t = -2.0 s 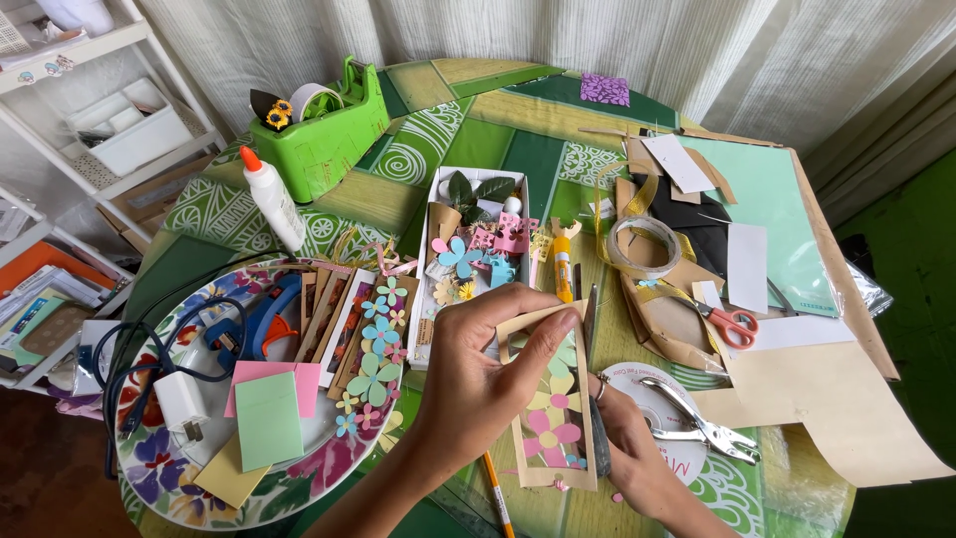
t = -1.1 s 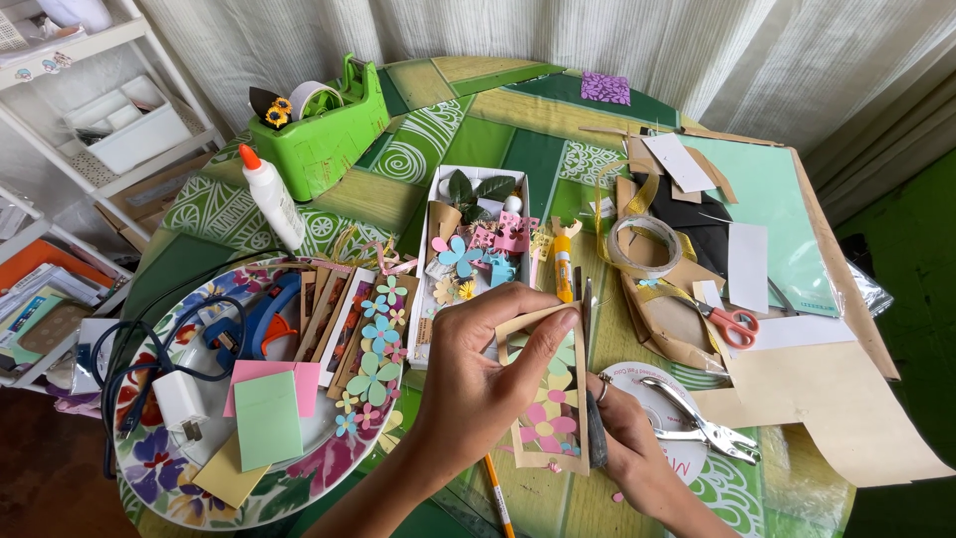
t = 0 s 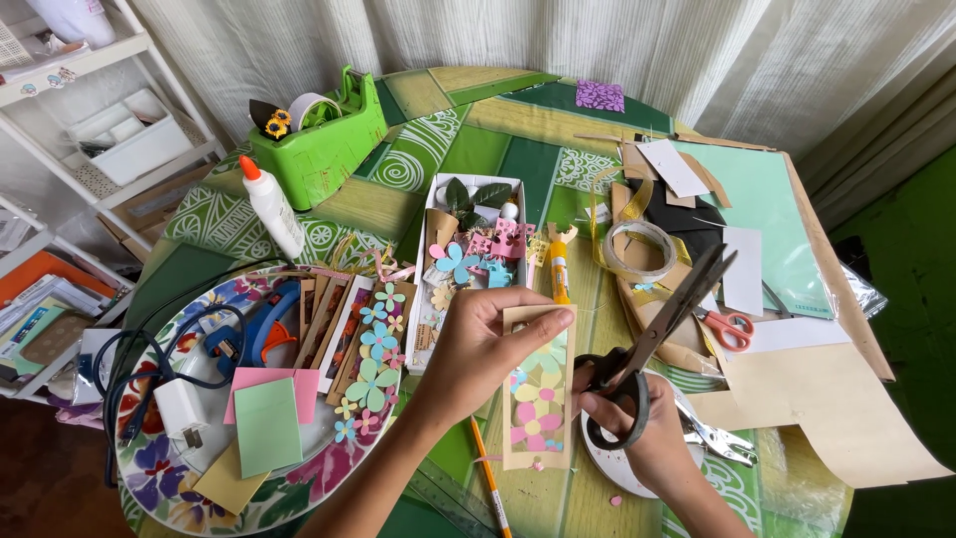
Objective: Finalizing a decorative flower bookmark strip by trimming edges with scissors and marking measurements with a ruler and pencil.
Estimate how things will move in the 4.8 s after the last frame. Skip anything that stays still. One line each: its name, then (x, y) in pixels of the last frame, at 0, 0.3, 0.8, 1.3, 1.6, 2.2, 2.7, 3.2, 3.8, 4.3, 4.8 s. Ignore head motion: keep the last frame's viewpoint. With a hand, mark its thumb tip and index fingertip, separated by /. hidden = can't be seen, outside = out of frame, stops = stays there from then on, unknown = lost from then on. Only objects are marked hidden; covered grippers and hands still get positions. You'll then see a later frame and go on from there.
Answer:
flower bookmark with tan frame: (538, 389) (543, 391) (604, 390) (572, 355) (597, 313) (630, 337) (566, 318) (546, 308) (554, 308) (553, 305) (552, 292)
large black-handled scissors: (639, 356) (639, 364) (646, 342) (663, 311) (702, 311) (726, 351) (696, 344) (602, 375) (596, 382) (590, 382) (639, 320)
left hand: (569, 316)/(578, 314) (559, 303)/(534, 352) (592, 372)/(626, 314) (571, 332)/(575, 320) (568, 335)/(584, 328) (601, 354)/(597, 344) (591, 352)/(561, 366) (581, 344)/(515, 361) (585, 335)/(578, 319) (581, 329)/(577, 315) (563, 312)/(568, 311)
right hand: (579, 396)/(577, 395) (566, 402)/(611, 434) (606, 387)/(595, 393) (623, 339)/(630, 325) (658, 339)/(647, 332) (630, 377)/(645, 376) (625, 381)/(612, 383) (573, 424)/(559, 418) (571, 419)/(563, 420) (561, 406)/(570, 422) (627, 360)/(592, 378)

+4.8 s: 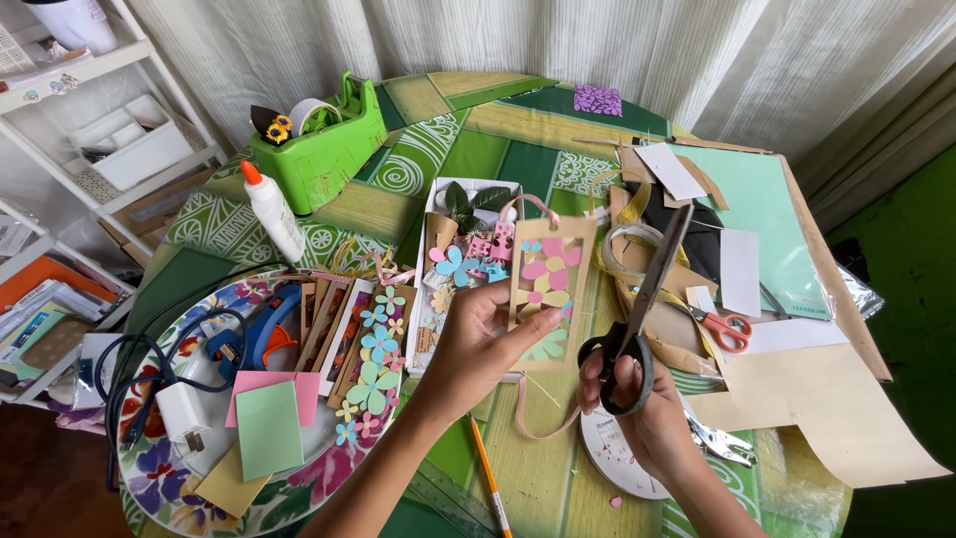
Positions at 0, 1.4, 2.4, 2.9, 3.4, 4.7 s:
flower bookmark with tan frame: (550, 294) (548, 305) (540, 316) (551, 325) (432, 529) outside
large black-handled scissors: (636, 321) (674, 364) (707, 341) (710, 336) (628, 352) (609, 464)
yellow pencil: (488, 477) (488, 477) (488, 477) (488, 477) (488, 477) (518, 490)
left hand: (561, 314)/(566, 313) (566, 330)/(566, 315) (597, 361)/(594, 367) (610, 362)/(603, 366) outside outside/(460, 535)
right hand: (625, 361)/(590, 380) (585, 387)/(594, 397) (629, 358)/(628, 355) (626, 354)/(631, 376) (596, 395)/(587, 386) outside/(554, 509)

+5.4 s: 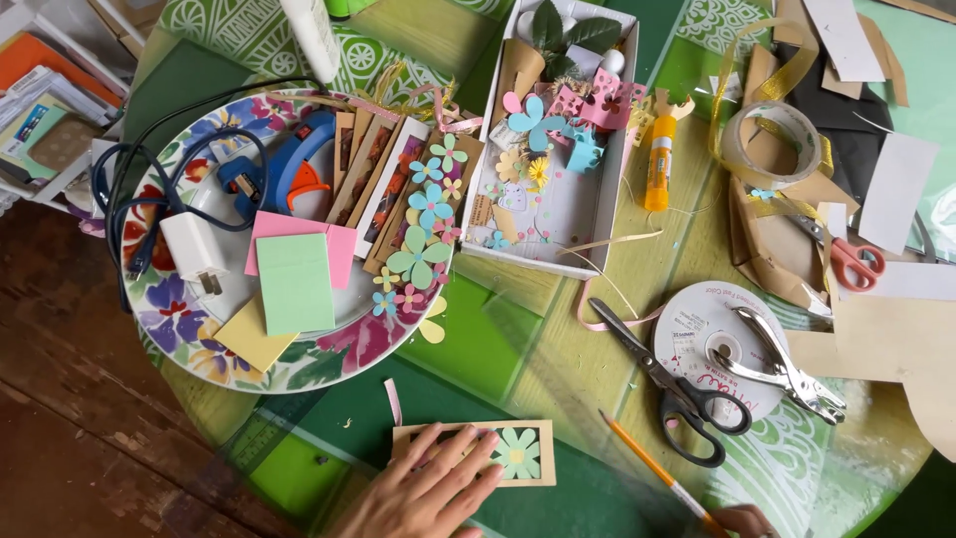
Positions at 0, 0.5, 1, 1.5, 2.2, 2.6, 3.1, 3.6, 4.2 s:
flower bookmark with tan frame: (474, 454) (506, 442) (506, 444) (501, 441) stops
yellow pencil: (665, 477) hidden hidden hidden (594, 427) (625, 426) (635, 438) (604, 433) (606, 433)
clear plastic ruler: (550, 381) (560, 419) (559, 423) (545, 413) stops
left hand: (489, 527)/(501, 462) (529, 469)/(559, 431) (567, 495)/(558, 434) (567, 483)/(551, 434) (556, 477)/(554, 422) (559, 477)/(552, 424) (559, 476)/(552, 424) stops

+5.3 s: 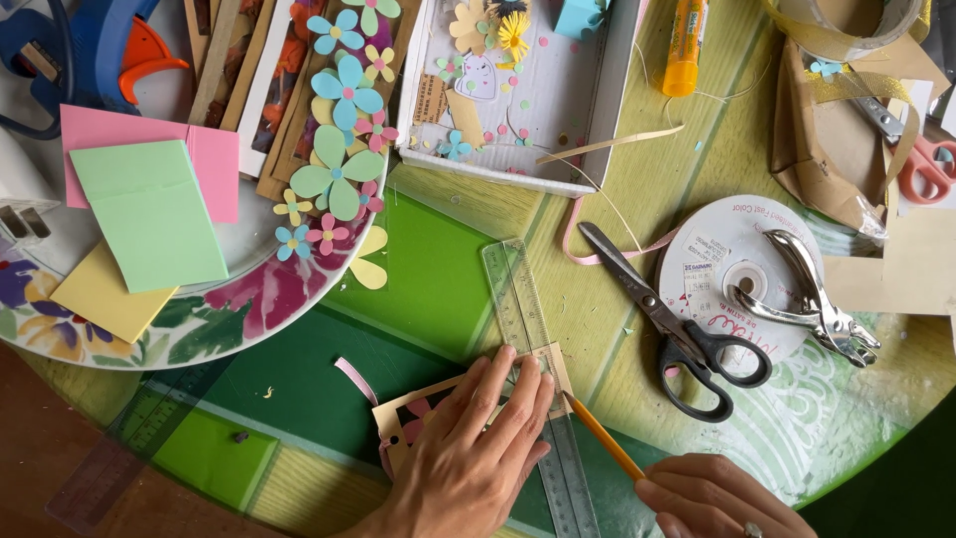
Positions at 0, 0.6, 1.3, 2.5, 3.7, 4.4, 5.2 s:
flower bookmark with tan frame: (474, 409) (474, 409) (481, 405) (566, 317) (697, 295) hidden hidden
large black-handled scissors: (669, 321) (669, 321) (669, 321) (669, 321) (660, 322) (639, 328) (697, 331)
yellow pencil: (620, 457) (622, 470) (647, 435) (439, 439) stops
clear plastic ruler: (538, 389) (538, 388) (578, 376) outside stops
left hand: (551, 441)/(548, 379) (553, 439)/(547, 378) (543, 445)/(510, 365) (552, 470)/(556, 412) (635, 373)/(529, 401) (772, 339)/(548, 438) unknown
right hand: (652, 508)/(633, 490) (650, 525)/(636, 495) (578, 464)/(609, 466) (664, 414)/(652, 419) (665, 352)/(684, 324) (664, 365)/(665, 350) unknown

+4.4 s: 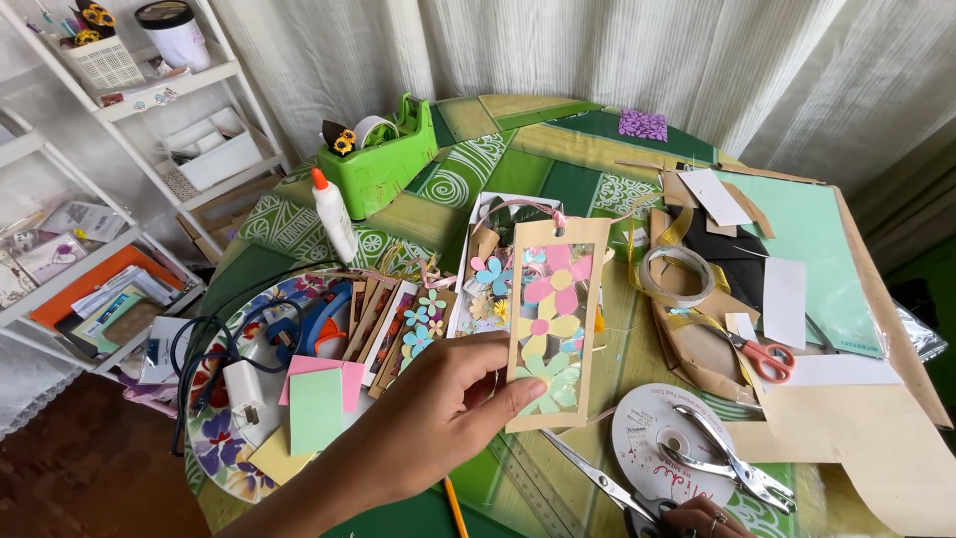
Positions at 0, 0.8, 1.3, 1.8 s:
flower bookmark with tan frame: (556, 324) (482, 266) (464, 362) (471, 374)
large black-handled scissors: (627, 501) (638, 472) (648, 446) (584, 457)
left hand: (538, 381)/(478, 408) (527, 357)/(534, 359) (558, 373)/(552, 390) (548, 393)/(552, 386)

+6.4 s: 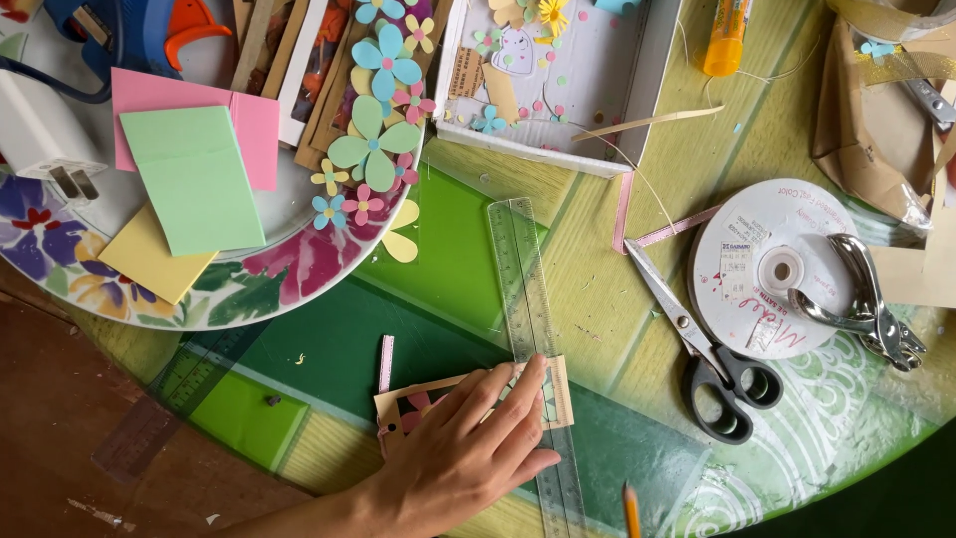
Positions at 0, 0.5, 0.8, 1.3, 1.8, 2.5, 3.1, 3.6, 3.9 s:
yellow pencil: hidden hidden hidden (628, 448) (627, 451) (625, 452) (623, 453) (625, 481) hidden
left hand: (559, 451)/(533, 400) (560, 453)/(540, 390) (559, 454)/(543, 387) (555, 451)/(539, 384) (558, 451)/(540, 385) (558, 453)/(542, 387) (558, 451)/(550, 384) stops

